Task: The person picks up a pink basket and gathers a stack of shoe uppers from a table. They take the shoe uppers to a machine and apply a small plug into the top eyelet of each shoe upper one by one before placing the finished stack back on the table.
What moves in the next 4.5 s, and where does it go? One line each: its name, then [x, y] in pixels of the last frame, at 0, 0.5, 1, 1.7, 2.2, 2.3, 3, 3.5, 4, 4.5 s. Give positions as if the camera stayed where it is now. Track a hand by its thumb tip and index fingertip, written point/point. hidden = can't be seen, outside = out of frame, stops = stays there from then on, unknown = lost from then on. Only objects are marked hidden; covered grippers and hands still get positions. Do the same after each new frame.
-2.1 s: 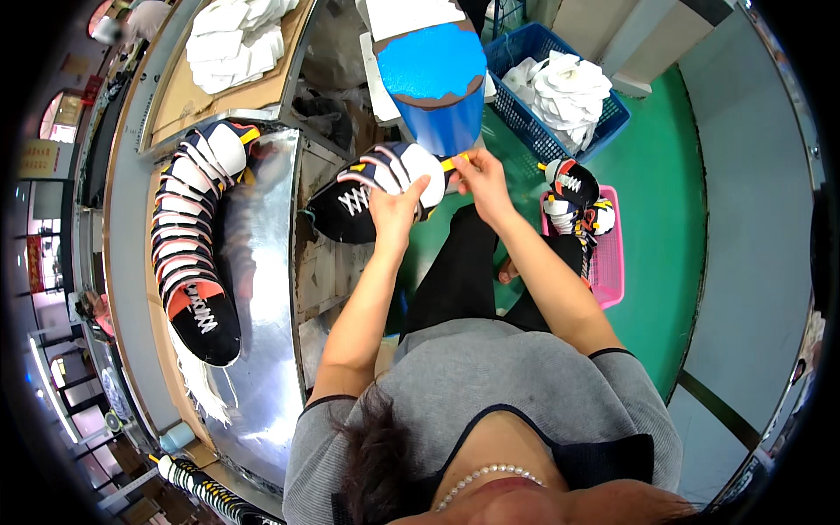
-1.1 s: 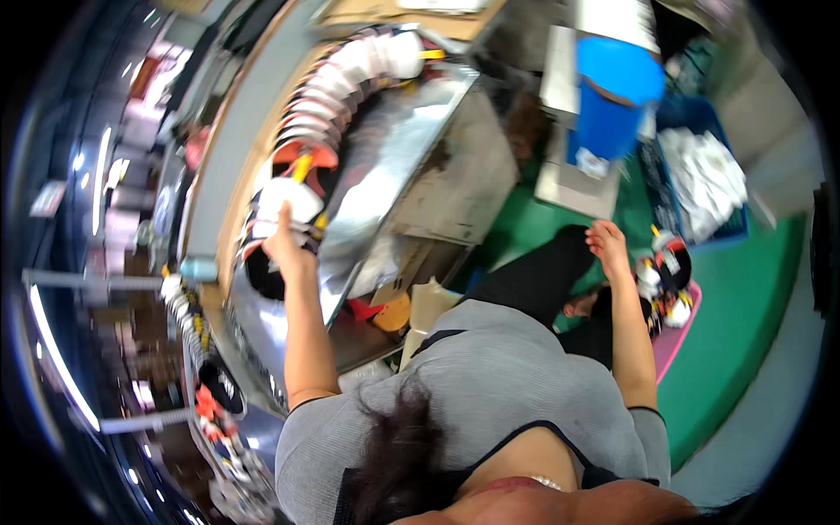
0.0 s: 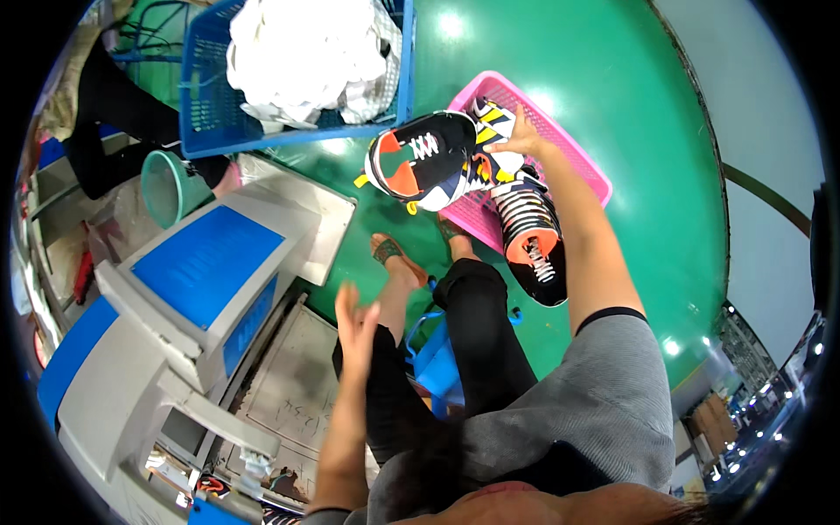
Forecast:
short stack of black and navy shoe uppers: [423, 155] [418, 147] [442, 182] [337, 250] [352, 304] [357, 319] [421, 486] [429, 466] [423, 497] [438, 502]
nested stack of black and navy shoe uppers: [530, 236] [530, 236] [530, 236] [521, 238] [529, 246] [540, 250] [440, 415] [417, 427] [427, 500] outside
left hand: [377, 312]/[346, 288] [378, 187]/[369, 180] [419, 215]/[376, 188] [317, 274]/[258, 242] [300, 294]/[296, 270] [303, 311]/[298, 283] [421, 521]/[426, 494] [428, 489]/[399, 469] outside/[438, 521] outside
right hand: [486, 151]/[521, 104] [508, 161]/[530, 151] [446, 165]/[455, 158] [501, 243]/[512, 206] [536, 230]/[546, 208] [545, 241]/[556, 218] [470, 455]/[507, 432] [434, 449]/[449, 422] [439, 503]/[436, 498] outside

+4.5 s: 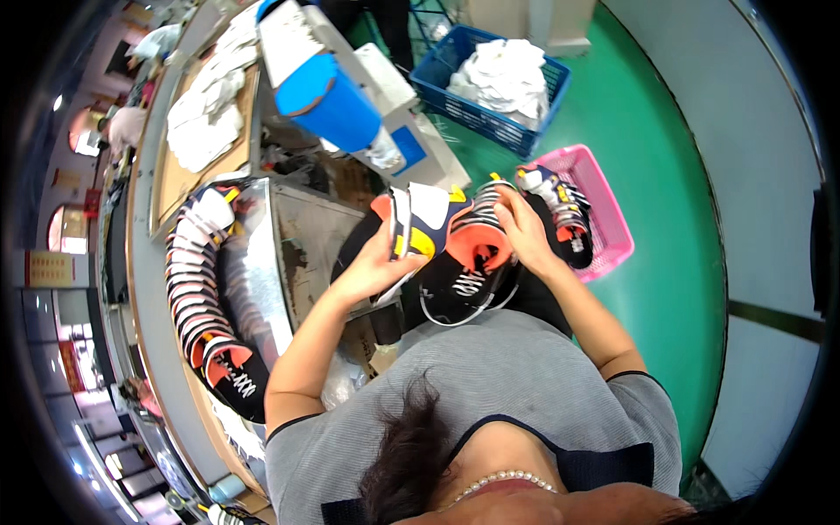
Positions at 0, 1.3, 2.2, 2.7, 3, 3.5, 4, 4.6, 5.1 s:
short stack of black and navy shoe uppers: [466, 273] [461, 257] [461, 257] [486, 267] [496, 269] hidden hidden hidden hidden
nested stack of black and navy shoe uppers: [490, 205] [449, 204] stops
shoe upper with yellow tab: [409, 230] [368, 178] [342, 190] [327, 265] [284, 436] [252, 400] [246, 392] stops
shoe upper with yellow tab: hidden [399, 189] [358, 171] [310, 252] [257, 415] [218, 379] hidden hidden hidden
shoe upper with yellow tab: hidden hidden hidden hidden hidden [485, 251] [339, 244] [331, 169] [319, 194]
shoe upper with yellow tab: hidden hidden hidden hidden hidden [475, 202] [367, 209] [392, 194] [400, 194]
left hand: [426, 262]/[417, 212] [351, 152]/[361, 148] [360, 165]/[360, 159] [290, 266]/[298, 251] [257, 408]/[253, 406] [223, 362]/[217, 370] [346, 202]/[374, 197] [355, 159]/[362, 161] [318, 175]/[331, 171]
right hand: [491, 213]/[491, 198] [386, 136]/[390, 143] [390, 147]/[393, 147] [464, 216]/[465, 194] [503, 245]/[498, 217] [499, 195]/[499, 169] [377, 217]/[382, 170] [377, 153]/[381, 155] [406, 128]/[409, 137]

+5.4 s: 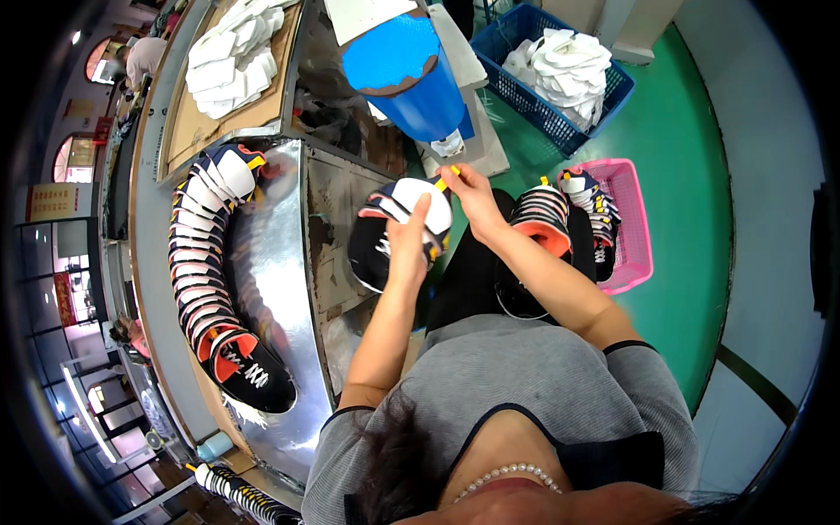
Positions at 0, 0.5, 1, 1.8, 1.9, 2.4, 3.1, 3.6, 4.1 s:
nested stack of black and navy shoe uppers: [535, 239] [535, 239] [543, 255] hidden hidden hidden [532, 247] stops
shoe upper with yellow tab: [388, 243] [405, 171] [284, 373] [286, 445] [290, 453] [257, 400] [263, 386] stops
shoe upper with yellow tab: [417, 210] [416, 155] [298, 357] [253, 415] [258, 420] hidden hidden hidden hidden
shoe upper with yellow tab: hidden hidden hidden [523, 280] [514, 279] [472, 276] [397, 217] [393, 154] [368, 218]
shoe upper with yellow tab: hidden hidden hidden [544, 218] [532, 217] [501, 218] [477, 187] [455, 200] [476, 180]
left hand: [424, 198]/[425, 191] [405, 132]/[414, 128] [272, 365]/[274, 338] [247, 407]/[245, 405] [256, 410]/[253, 407] [229, 366]/[238, 365] [418, 191]/[431, 190] [425, 146]/[426, 144] [381, 185]/[394, 181]
right hand: [448, 170]/[444, 172] [457, 122]/[454, 128] [549, 229]/[549, 215] [554, 221]/[566, 198] [546, 223]/[557, 198] [503, 233]/[535, 185] [494, 155]/[487, 155] [454, 140]/[456, 146] [497, 134]/[493, 141]

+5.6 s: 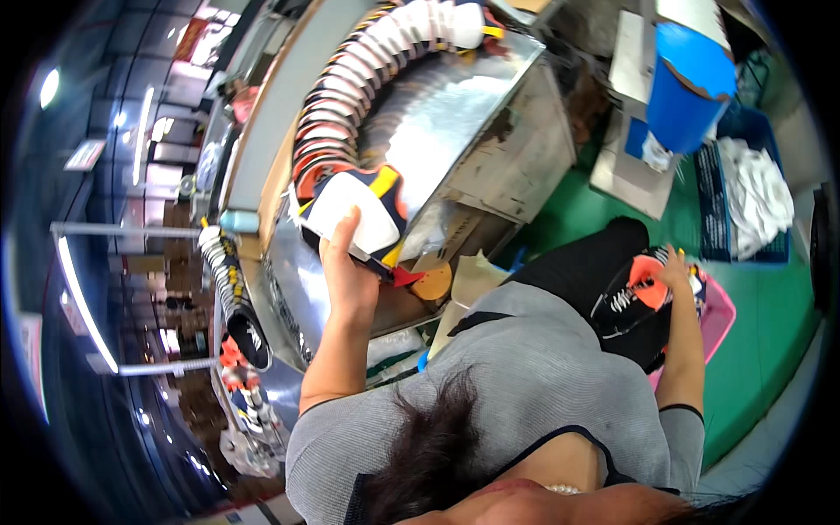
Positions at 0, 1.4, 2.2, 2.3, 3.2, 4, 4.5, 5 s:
nested stack of black and navy shoe uppers: [635, 289] [654, 228] [645, 190] [624, 190] [662, 183] [620, 186] [601, 115] [620, 141]
shoe upper with yellow tab: [349, 220] [304, 215] stops
left hand: [351, 210]/[355, 189] [650, 219]/[656, 230] [592, 132]/[598, 139] [599, 124]/[601, 130] [630, 109]/[632, 117] [633, 185]/[631, 178] [627, 140]/[622, 123] [614, 107]/[624, 112]
right hand: [652, 276]/[667, 240] [698, 238]/[705, 237] [691, 191]/[691, 188] [665, 172]/[667, 170] [661, 139]/[658, 144] [678, 189]/[673, 190] [639, 153]/[651, 152] [671, 137]/[665, 146]

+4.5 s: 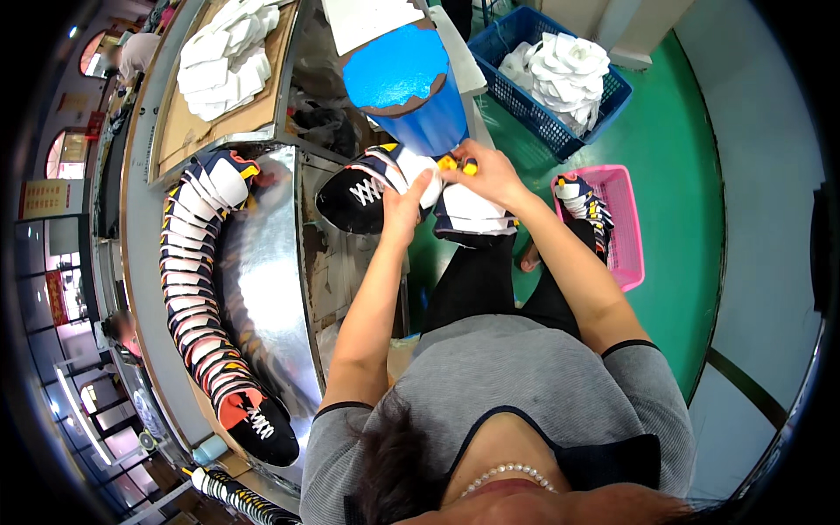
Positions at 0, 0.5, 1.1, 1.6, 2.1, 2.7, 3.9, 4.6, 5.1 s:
nested stack of black and navy shoe uppers: [383, 188] [421, 183] [410, 225] [370, 185] [402, 206] [222, 259] [231, 248] stops
stack of navy and white shoe uppers: [587, 210] [587, 210] [587, 210] [587, 210] [587, 210] [587, 210] [587, 210] [587, 210] [586, 190]
shoe upper with yellow tab: hidden hidden [496, 195] [467, 199] [475, 202] [455, 232] [433, 192] [223, 219] hidden
left hand: [428, 174]/[415, 157] [401, 145]/[413, 139] [451, 207]/[435, 189] [414, 168]/[400, 152] [377, 175]/[392, 167] [226, 214]/[241, 227] [399, 160]/[412, 153] [245, 220]/[250, 221] [560, 168]/[557, 141]
right hand: [448, 171]/[460, 155] [468, 123]/[470, 134] [512, 152]/[507, 153] [450, 152]/[455, 153] [466, 126]/[468, 138] [456, 207]/[456, 200] [467, 130]/[463, 138] [600, 234]/[599, 235] [599, 210]/[593, 223]

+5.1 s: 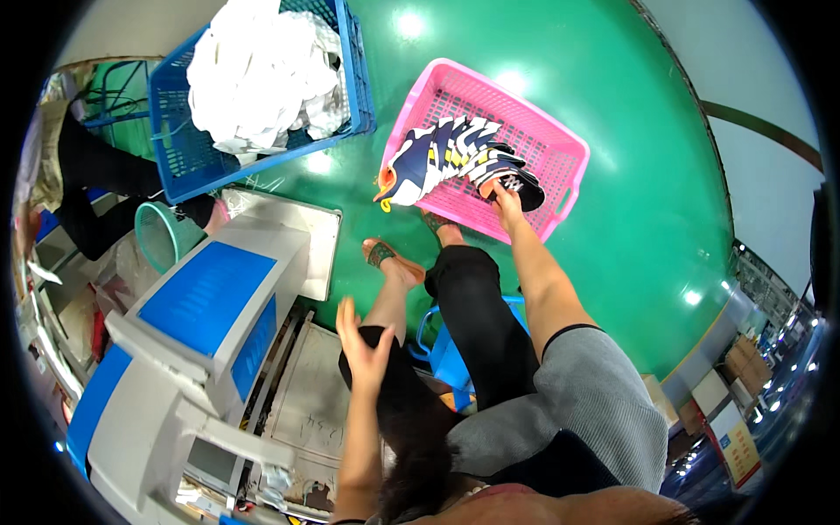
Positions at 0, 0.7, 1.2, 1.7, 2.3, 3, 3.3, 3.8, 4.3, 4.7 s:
stack of navy and white shoe uppers: [457, 160] [419, 152] [481, 460] [465, 405] [444, 468] [550, 352] [482, 410] [476, 400] stops
shoe upper with yellow tab: hidden hidden hidden hidden hidden hidden outside outside [328, 515] [328, 496]
left hand: [391, 330]/[351, 304] [409, 207]/[393, 162] outside [370, 411]/[385, 391] [433, 519]/[391, 503] [601, 421]/[597, 404] outside/[471, 524] outside/[368, 524] [338, 520]/[331, 504] [302, 501]/[301, 494]
right hand: [494, 181]/[501, 186] [477, 142]/[468, 142] [569, 410]/[524, 403] [429, 490]/[435, 480] outside [593, 412]/[579, 405] [510, 497]/[497, 486] [364, 522]/[357, 519] [339, 514]/[341, 510] [305, 507]/[311, 501]

